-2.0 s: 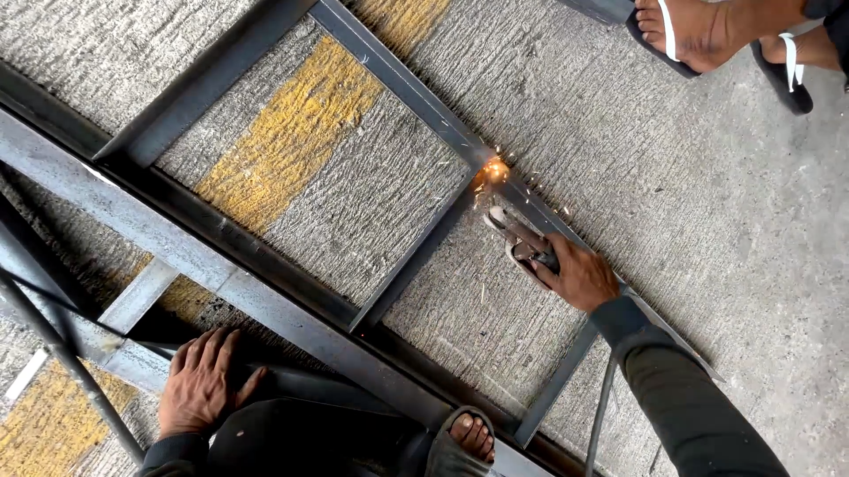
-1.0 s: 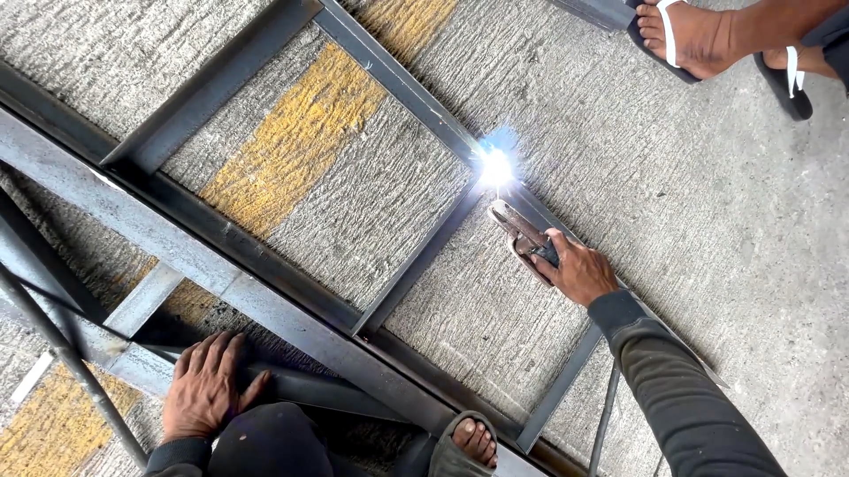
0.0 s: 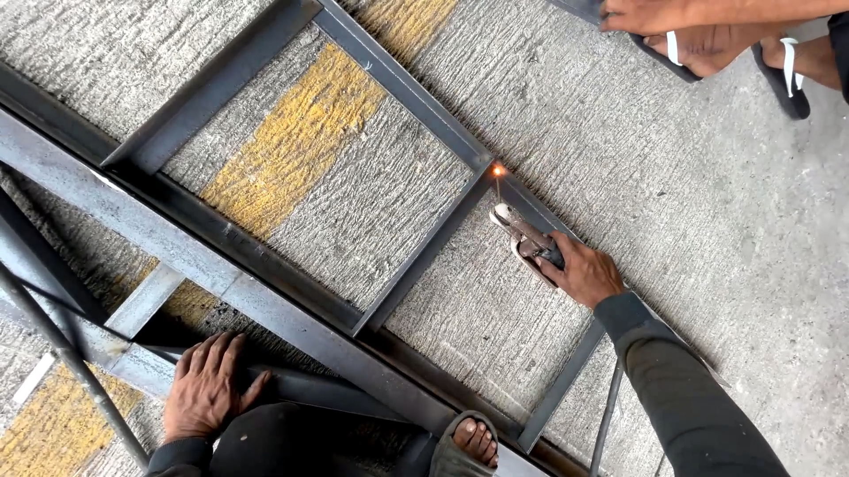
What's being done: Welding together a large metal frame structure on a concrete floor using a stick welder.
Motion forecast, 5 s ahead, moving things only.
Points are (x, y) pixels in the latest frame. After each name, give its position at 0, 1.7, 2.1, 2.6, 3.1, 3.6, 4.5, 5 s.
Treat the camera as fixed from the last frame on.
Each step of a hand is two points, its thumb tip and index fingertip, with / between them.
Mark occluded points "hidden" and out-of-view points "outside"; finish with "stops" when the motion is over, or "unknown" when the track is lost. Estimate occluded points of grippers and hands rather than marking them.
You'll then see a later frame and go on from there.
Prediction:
metal electrode holder: (528, 240) (459, 129) (222, 219) (199, 225) (201, 228) stops
left hand: (267, 377)/(241, 335) (282, 374)/(253, 338) (278, 378)/(251, 338) (276, 381)/(247, 342) (275, 384)/(248, 345) (276, 385)/(248, 346) (275, 385)/(249, 350) (247, 369)/(252, 342)
right hand: (542, 265)/(553, 236) (451, 57)/(427, 72) (211, 253)/(222, 240) (191, 278)/(232, 219) (190, 279)/(238, 220) (196, 276)/(234, 223) (191, 283)/(220, 226) (191, 281)/(222, 231)

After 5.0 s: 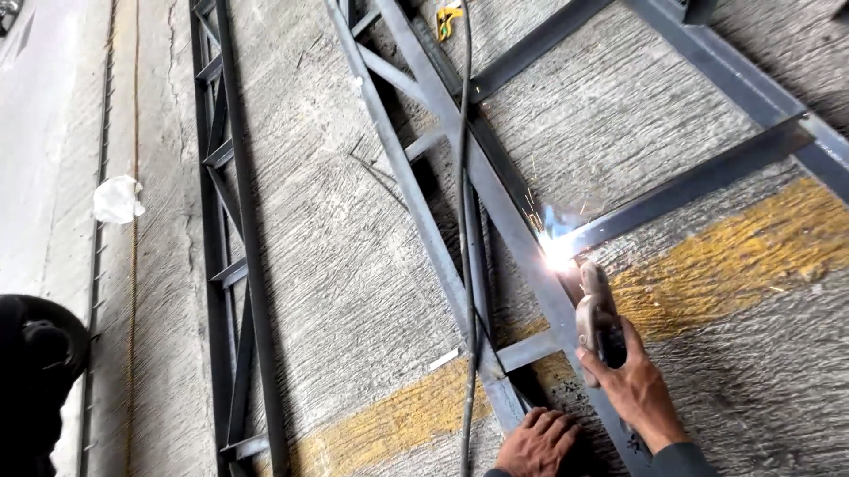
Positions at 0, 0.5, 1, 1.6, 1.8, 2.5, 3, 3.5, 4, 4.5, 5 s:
metal electrode holder: (598, 315) (631, 300) outside outside (844, 207) (843, 206) (845, 210) (841, 202) (839, 208) outside outside
left hand: (571, 447)/(583, 424) outside/(578, 424) outside/(585, 429) outside/(586, 427) outside/(584, 429) outside/(584, 430) outside/(581, 430) outside/(584, 429) stops
right hand: (581, 351)/(612, 317) (619, 331)/(626, 302) outside outside (844, 267)/outside (841, 265)/outside (832, 264)/outside (834, 264)/outside (832, 262)/outside (834, 268)/outside outside

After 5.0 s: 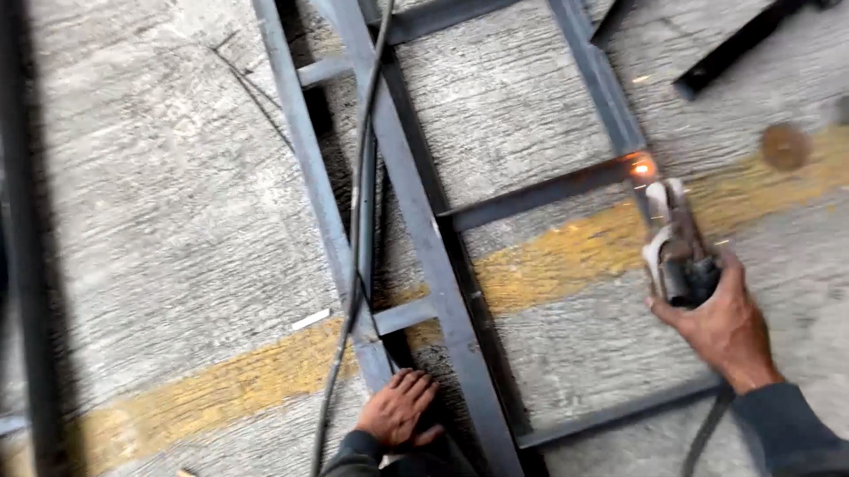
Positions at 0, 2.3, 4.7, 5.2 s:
thin welding rod: (255, 101) (280, 131) hidden (130, 189)
thin welding rod: hidden (254, 107) hidden (106, 179)
left hand: (446, 431)/(440, 384) (293, 128)/(301, 128) unknown

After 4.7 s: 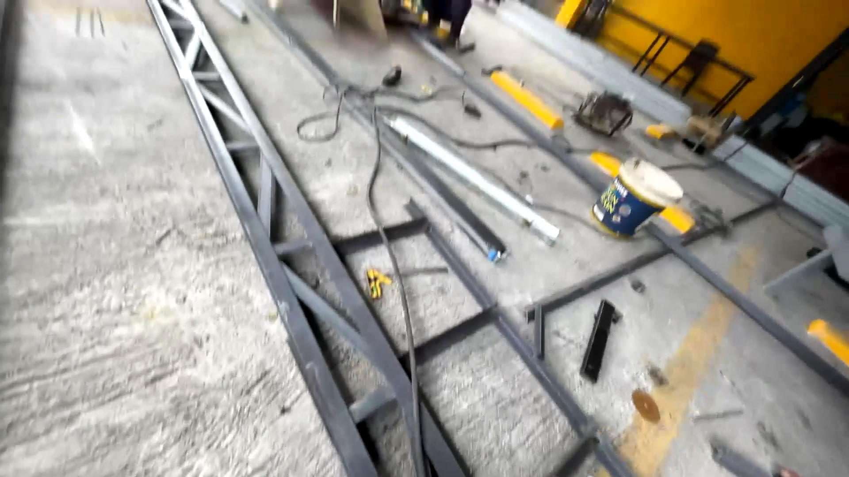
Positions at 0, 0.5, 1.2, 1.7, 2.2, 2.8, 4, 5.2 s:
metal electrode holder: hidden hidden (483, 431) (460, 463) (473, 456) (478, 460) (603, 351) (547, 360)
long black cable: (395, 272) (395, 272) (395, 272) (395, 272) (395, 272) (395, 272) (418, 335) (331, 318)
thin welding rod: hidden outside outside outside (360, 437) (380, 425) (407, 422) (319, 401)
thin welding rod: hidden outside outside outside (379, 442) (395, 434) (566, 310) (516, 316)

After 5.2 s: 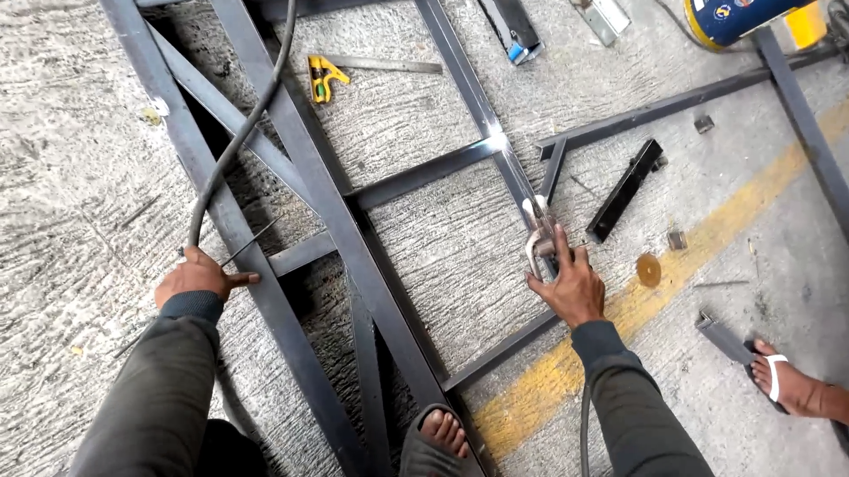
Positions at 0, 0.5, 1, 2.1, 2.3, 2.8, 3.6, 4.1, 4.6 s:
metal electrode holder: (540, 241) (541, 244) (542, 242) (540, 241) (541, 243) (539, 243) (539, 242) (542, 241) (509, 317)
right hand: (527, 277)/(561, 225) (529, 280)/(564, 228) (527, 278)/(565, 227) (527, 277)/(561, 225) (527, 279)/(564, 230) (525, 278)/(559, 227) (527, 277)/(559, 227) (529, 278)/(564, 228) (492, 347)/(516, 290)

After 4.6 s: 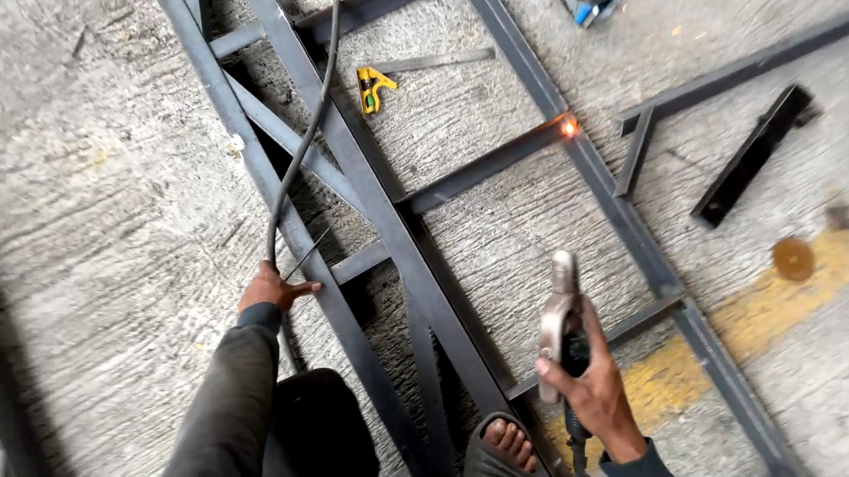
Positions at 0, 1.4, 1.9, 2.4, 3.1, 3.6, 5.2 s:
metal electrode holder: (562, 325) (526, 308) (526, 309) (527, 310) (528, 310) (526, 308) hidden
long black cable: (295, 166) (284, 166) (289, 164) (282, 166) (290, 164) (279, 165) (163, 87)
thin welding rod: (300, 262) (288, 264) (293, 262) (287, 265) (294, 265) (283, 268) hidden
left hand: (320, 287)/(266, 270) (281, 298)/(288, 284) (309, 295)/(262, 279) (281, 303)/(282, 282) (311, 297)/(260, 279) (252, 298)/(298, 293) (152, 160)/(137, 171)
right hand: (540, 358)/(575, 292) (512, 344)/(541, 283) stops

